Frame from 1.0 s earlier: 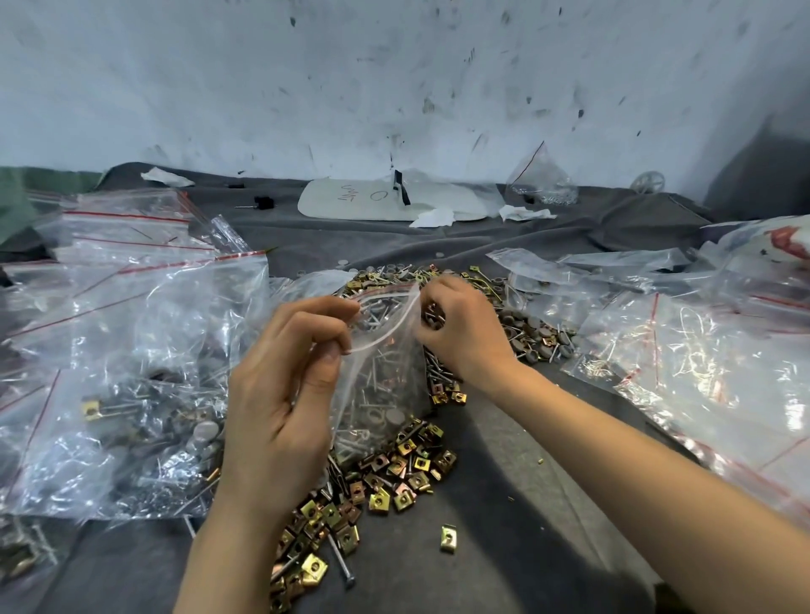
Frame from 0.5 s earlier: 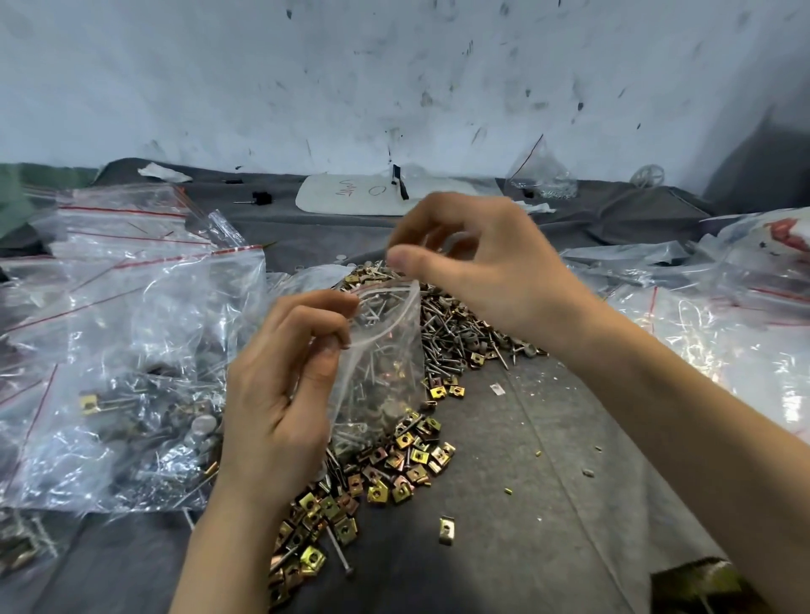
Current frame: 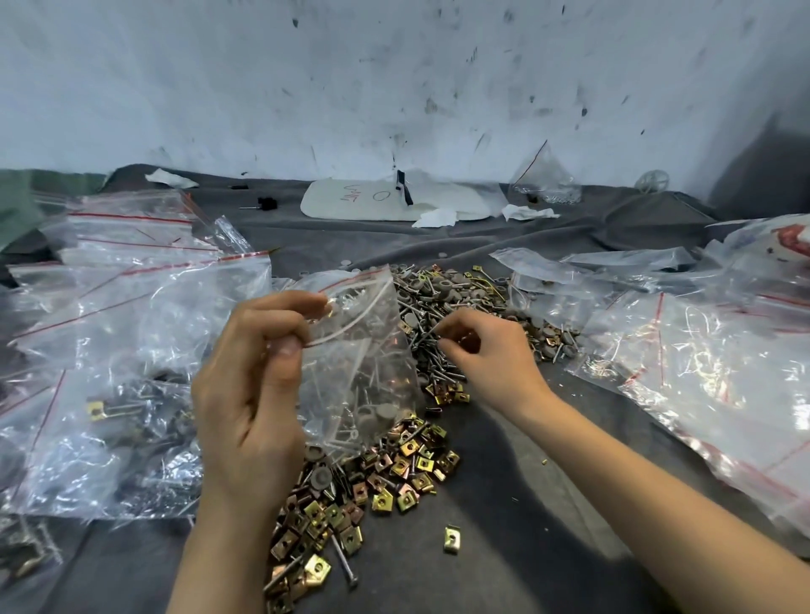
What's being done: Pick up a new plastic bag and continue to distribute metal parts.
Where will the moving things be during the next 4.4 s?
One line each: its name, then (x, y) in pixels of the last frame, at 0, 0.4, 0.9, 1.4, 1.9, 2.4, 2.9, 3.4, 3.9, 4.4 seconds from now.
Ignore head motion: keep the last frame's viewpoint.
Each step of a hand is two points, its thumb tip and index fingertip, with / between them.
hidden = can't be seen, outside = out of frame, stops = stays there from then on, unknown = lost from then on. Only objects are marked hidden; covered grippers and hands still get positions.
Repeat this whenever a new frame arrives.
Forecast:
small clear zip bag: (357, 361) (354, 360) (340, 361) (382, 380) (385, 377) (394, 382) (400, 382) (404, 386) (431, 381) (429, 394)
left hand: (285, 334)/(315, 334) (280, 333)/(309, 331) (269, 332)/(298, 332) (331, 348)/(359, 356) (335, 348)/(363, 353) (351, 347)/(377, 355) (357, 346)/(383, 356) (366, 347)/(390, 353) (460, 390)/(465, 333) (446, 375)/(450, 359)
right hand: (440, 340)/(433, 331) (423, 318)/(418, 310) (439, 408)/(420, 401) (451, 328)/(447, 316) (472, 343)/(461, 335) (467, 335)/(463, 325) (439, 401)/(438, 383) (452, 459)/(465, 453) (487, 381)/(471, 361) (459, 373)/(452, 373)

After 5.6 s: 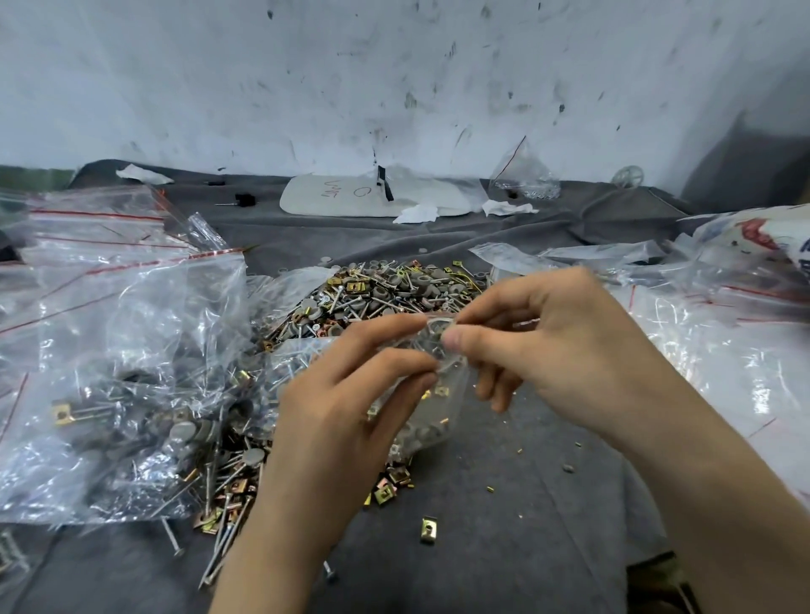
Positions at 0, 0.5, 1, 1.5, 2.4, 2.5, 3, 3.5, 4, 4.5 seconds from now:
small clear zip bag: (428, 395) (427, 406) (435, 405) (425, 410) (424, 407) (421, 405) (405, 393) (433, 398) (423, 403) (427, 409)
brass square clip nut: hidden hidden (421, 352) (431, 353) (445, 353) hidden hidden hidden hidden hidden
left hand: (425, 363)/(422, 357) (444, 367)/(444, 313) (441, 364)/(431, 324) (438, 359)/(434, 308) (446, 376)/(423, 307) (439, 373)/(427, 322) (406, 359)/(393, 355) (430, 357)/(428, 353) (413, 358)/(396, 293) (405, 368)/(409, 366)
right hand: (436, 338)/(450, 347) (452, 350)/(428, 326) (461, 319)/(452, 299) (420, 348)/(436, 337) (445, 344)/(434, 326) (444, 325)/(440, 305) (444, 393)/(444, 388) (441, 341)/(443, 330) (475, 363)/(474, 332) (438, 373)/(437, 365)

